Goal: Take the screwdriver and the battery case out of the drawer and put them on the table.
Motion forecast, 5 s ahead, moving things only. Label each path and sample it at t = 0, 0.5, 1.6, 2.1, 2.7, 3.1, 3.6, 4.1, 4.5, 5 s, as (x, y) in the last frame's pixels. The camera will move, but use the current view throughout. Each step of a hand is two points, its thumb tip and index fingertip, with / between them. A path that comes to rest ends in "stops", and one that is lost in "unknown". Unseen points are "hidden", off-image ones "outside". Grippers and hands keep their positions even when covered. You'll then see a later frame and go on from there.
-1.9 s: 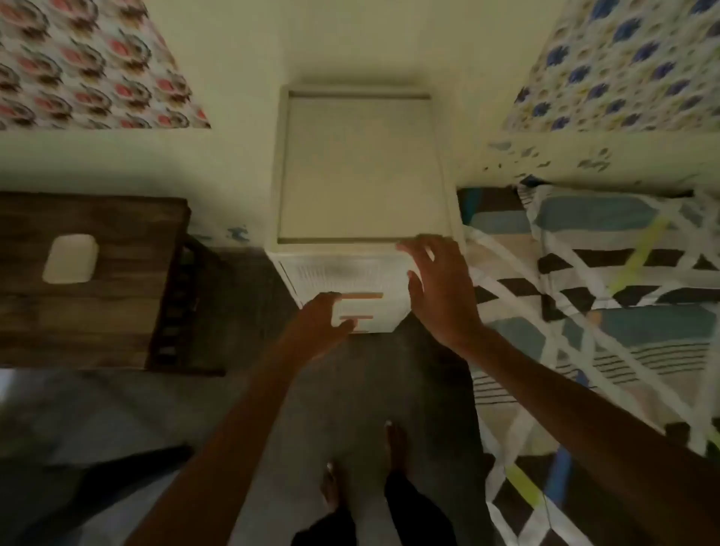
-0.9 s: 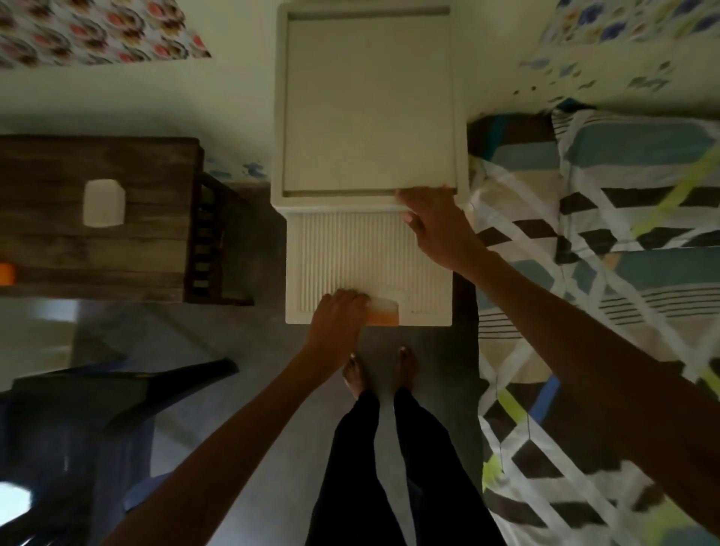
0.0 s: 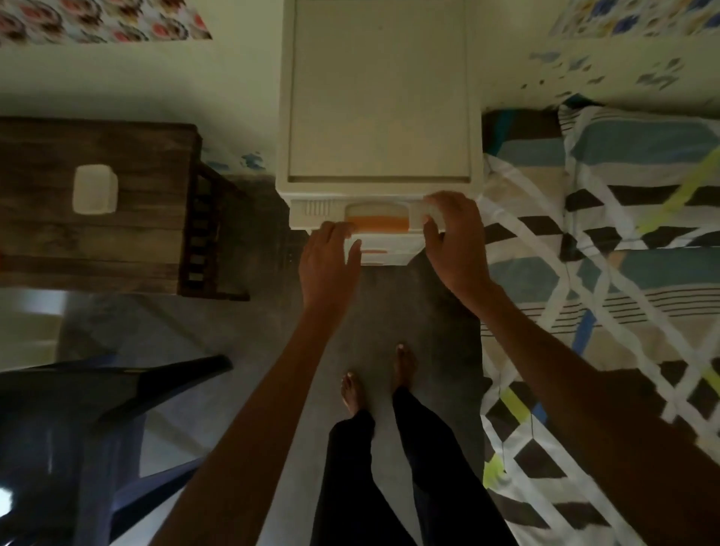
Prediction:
white ribbed drawer flap with orange handle: (369, 216) (377, 218) (377, 218) (377, 218) (377, 218) (377, 218) (377, 218) (380, 217) (376, 221) (374, 266)
yellow screwdriver: hidden (333, 223) (335, 288) (331, 255) (338, 134) (344, 129) (348, 132) stops
small blue battery case: hidden (364, 224) (381, 291) (405, 272) (408, 126) (402, 125) stops
left hand: (358, 240)/(355, 227) (344, 243)/(341, 241) (331, 311)/(332, 310) (322, 303)/(326, 304) (337, 160)/(333, 157) (345, 145)/(339, 151) (348, 153)/(337, 159) (360, 261)/(362, 229) (364, 247)/(367, 221) (361, 319)/(367, 302)
right hand: (426, 215)/(429, 197) (389, 258)/(393, 252) (390, 301)/(393, 303) (422, 299)/(434, 297) (417, 155)/(419, 155) (408, 155)/(416, 158) (424, 181)/(424, 183) (404, 223)/(407, 179) (419, 236)/(407, 181) (424, 243)/(405, 186)

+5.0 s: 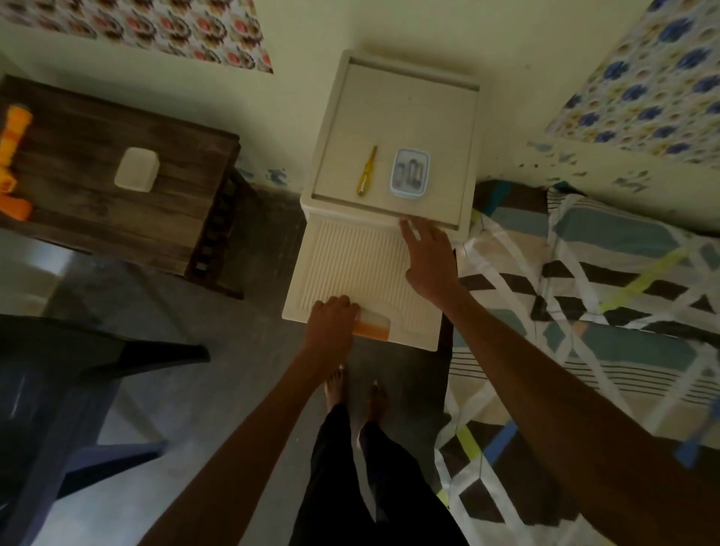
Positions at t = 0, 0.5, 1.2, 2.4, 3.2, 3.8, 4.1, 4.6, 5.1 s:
white ribbed drawer flap with orange handle: (367, 281) (370, 254) (367, 242) (369, 234) (369, 234) hidden hidden hidden hidden
yellow screwdriver: (367, 172) (367, 172) (367, 172) (369, 171) (308, 152) (76, 117) (18, 108) outside outside
small blue battery case: (409, 173) (409, 173) (409, 173) (409, 173) (357, 151) (153, 127) (71, 122) (14, 94) (4, 96)
left hand: (347, 323)/(354, 310) (357, 284)/(365, 272) (362, 275)/(366, 251) (375, 181)/(359, 177) (304, 163)/(306, 177) (61, 138)/(61, 141) outside outside outside
right hand: (411, 270)/(405, 222) (399, 256)/(411, 223) (400, 259)/(409, 223) (420, 176)/(419, 203) (366, 158)/(373, 167) (156, 131)/(165, 138) (65, 125)/(78, 135) (7, 95)/(18, 101) outside/(5, 113)

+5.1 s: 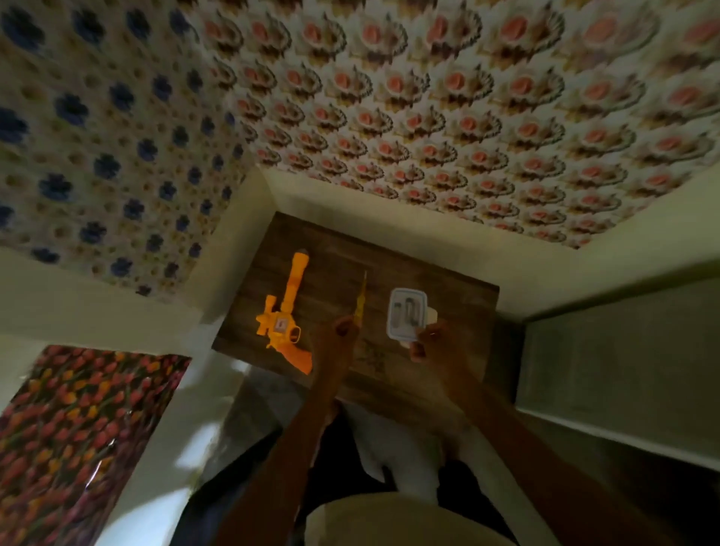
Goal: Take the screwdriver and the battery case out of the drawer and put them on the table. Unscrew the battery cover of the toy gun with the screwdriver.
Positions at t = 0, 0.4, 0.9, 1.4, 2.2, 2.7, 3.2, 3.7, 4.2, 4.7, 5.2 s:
yellow screwdriver: (361, 302) (343, 299) (351, 293) (363, 287) stops
small blue battery case: (407, 314) (371, 310) (381, 307) (383, 293) stops
left hand: (356, 324)/(358, 320) (343, 315)/(342, 323) (349, 304)/(348, 307) (361, 298)/(359, 302) (352, 299)/(353, 300) (355, 274)/(357, 273) (345, 292)/(347, 291) (300, 386)/(304, 381) (279, 368)/(279, 367) (277, 359)/(276, 351) (283, 358)/(284, 359)
right hand: (419, 334)/(422, 340) (380, 329)/(381, 324) (382, 324)/(383, 321) (383, 309)/(388, 303) (388, 298)/(385, 301) (379, 278)/(377, 278) (363, 292)/(360, 292) (337, 400)/(333, 399) (312, 382)/(314, 375) (297, 371)/(303, 350) (299, 371)/(304, 350)

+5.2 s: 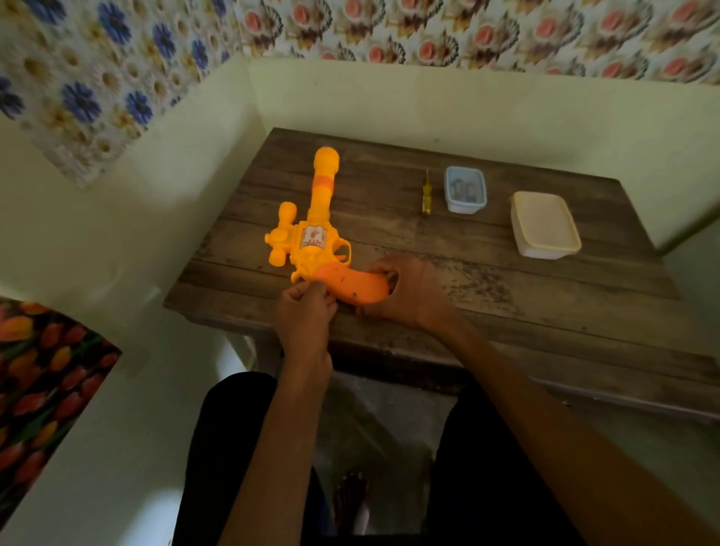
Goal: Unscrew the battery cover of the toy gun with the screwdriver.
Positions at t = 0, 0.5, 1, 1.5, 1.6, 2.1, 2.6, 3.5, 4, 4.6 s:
yellow screwdriver: (426, 194) (426, 194) (426, 194) (415, 185) (410, 190) (399, 231) (368, 249) (369, 247) (368, 243) (364, 241)
orange toy gun: (315, 233) (340, 221) (331, 219) (329, 202) (329, 203) (320, 193) (308, 196) (323, 198) stops
left hand: (323, 284)/(326, 280) (344, 262)/(344, 260) (369, 248)/(360, 241) (361, 229)/(353, 220) (358, 227)/(353, 219) (327, 230)/(331, 217) (321, 237)/(318, 221) (336, 238)/(328, 219) (338, 238)/(332, 223) (343, 231)/(330, 218)
right hand: (358, 309)/(360, 270) (386, 292)/(390, 248) (399, 243)/(394, 236) (432, 196)/(429, 196) (423, 189)/(428, 198) (426, 216)/(409, 213) (391, 229)/(379, 230) (367, 209)/(391, 238) (373, 228)/(373, 229) (364, 231)/(345, 233)

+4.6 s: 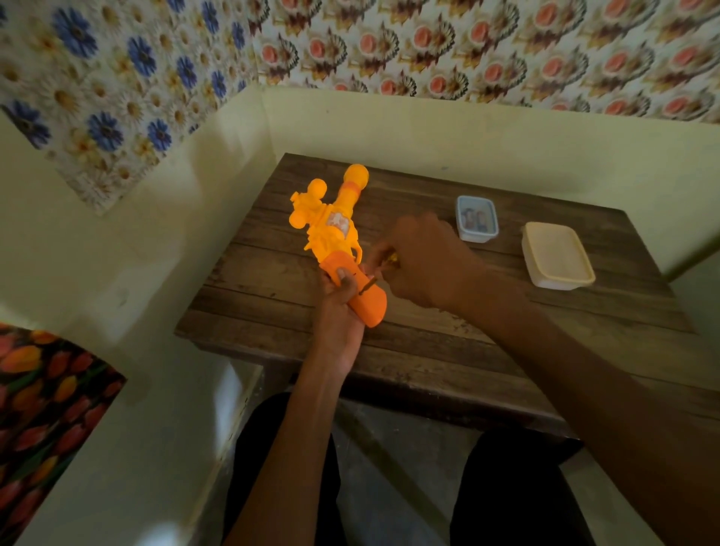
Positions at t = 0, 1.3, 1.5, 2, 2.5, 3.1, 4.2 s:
yellow screwdriver: (380, 272) (368, 284) (365, 280) (364, 285) (362, 290) (378, 286) (370, 294)
left hand: (362, 263)/(344, 247) (349, 268)/(344, 247) (349, 269)/(344, 244) (347, 268)/(346, 243) (352, 270)/(350, 249) (354, 271)/(352, 250) (359, 271)/(353, 253)
right hand: (385, 265)/(365, 266) (360, 257)/(368, 251) (366, 277)/(362, 261) (351, 262)/(364, 254) (350, 263)/(366, 257) (377, 296)/(372, 276) (367, 268)/(382, 265)

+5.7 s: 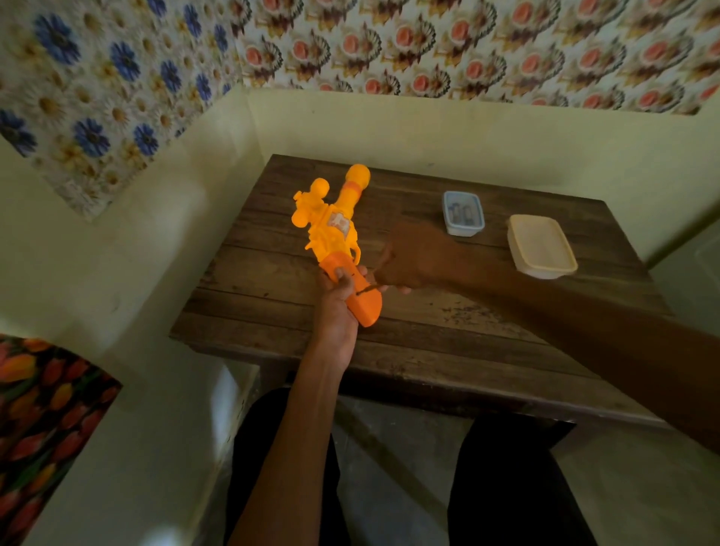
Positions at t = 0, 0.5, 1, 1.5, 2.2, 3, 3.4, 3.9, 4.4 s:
yellow screwdriver: (370, 288) (374, 286) (385, 283) (379, 283) (380, 282) (370, 286) (375, 281) stops
right hand: (373, 275)/(381, 273) (384, 285)/(390, 279) (378, 258)/(380, 249) (374, 265)/(387, 271) (372, 251)/(392, 264) (368, 261)/(376, 242) (352, 246)/(377, 255) (362, 252)/(382, 259) (375, 254)/(389, 258)

